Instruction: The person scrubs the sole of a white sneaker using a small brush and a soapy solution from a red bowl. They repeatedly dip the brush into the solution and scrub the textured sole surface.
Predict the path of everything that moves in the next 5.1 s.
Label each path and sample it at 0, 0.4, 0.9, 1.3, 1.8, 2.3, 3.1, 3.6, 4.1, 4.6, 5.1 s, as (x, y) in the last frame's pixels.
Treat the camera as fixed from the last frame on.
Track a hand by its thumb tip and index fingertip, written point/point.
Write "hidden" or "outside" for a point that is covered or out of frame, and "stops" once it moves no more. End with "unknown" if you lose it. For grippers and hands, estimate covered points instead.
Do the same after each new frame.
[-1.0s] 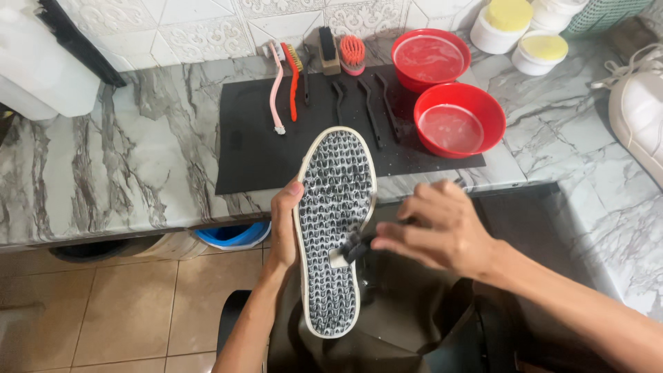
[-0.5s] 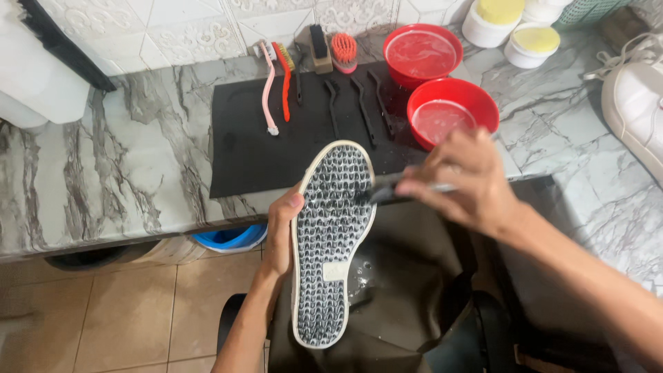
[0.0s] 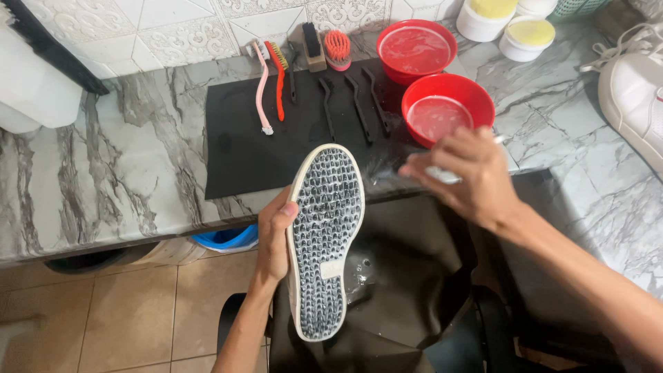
white sneaker with dark textured sole: (323, 240) (327, 235) (324, 229) (333, 230) (332, 233) (331, 238) (333, 232) (324, 229) (324, 230) (322, 234) (323, 226)
small black scrubbing brush: (430, 166) (409, 178) (425, 172) (395, 198) (424, 170) (400, 202) (405, 192) (396, 183) (415, 179) (466, 87) (466, 33)
left hand: (302, 207)/(327, 185) (314, 217)/(324, 184) (304, 212)/(317, 179) (311, 209)/(316, 172) (311, 210)/(326, 181) (301, 215)/(309, 178) (307, 215)/(313, 181) (289, 211)/(292, 174) (295, 211)/(302, 178) (277, 208)/(305, 187) (273, 195)/(310, 185)
right hand: (411, 173)/(417, 171) (388, 178)/(396, 174) (394, 172)/(403, 172) (368, 207)/(378, 207) (400, 168)/(410, 174) (386, 203)/(400, 215) (381, 200)/(390, 200) (375, 192)/(383, 191) (392, 183)/(400, 183) (454, 95)/(468, 83) (454, 41)/(447, 32)

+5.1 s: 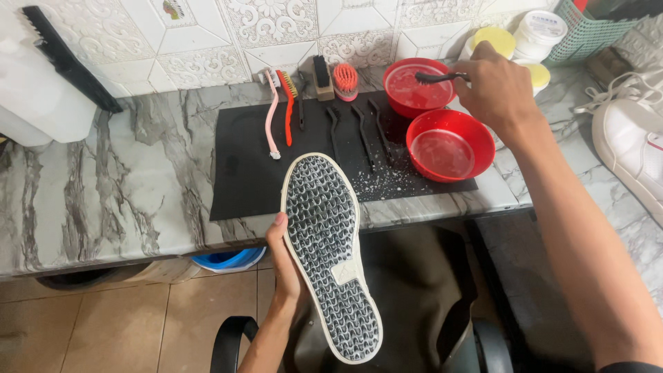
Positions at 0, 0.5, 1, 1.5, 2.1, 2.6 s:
white sneaker with dark textured sole: (328, 255) (318, 251) (334, 247) (337, 247) (345, 258) (336, 242)
small black scrubbing brush: (468, 78) (483, 125) (449, 171) (398, 223) (374, 259) (379, 231)
left hand: (281, 223)/(316, 214) (268, 223)/(301, 212) (293, 225)/(315, 199) (308, 230)/(312, 198) (317, 204)/(325, 190) (304, 210)/(313, 195)
right hand: (458, 84)/(450, 75) (474, 133)/(480, 120) (453, 179)/(434, 176) (387, 235)/(389, 240) (367, 305)/(376, 295) (367, 267)/(370, 258)

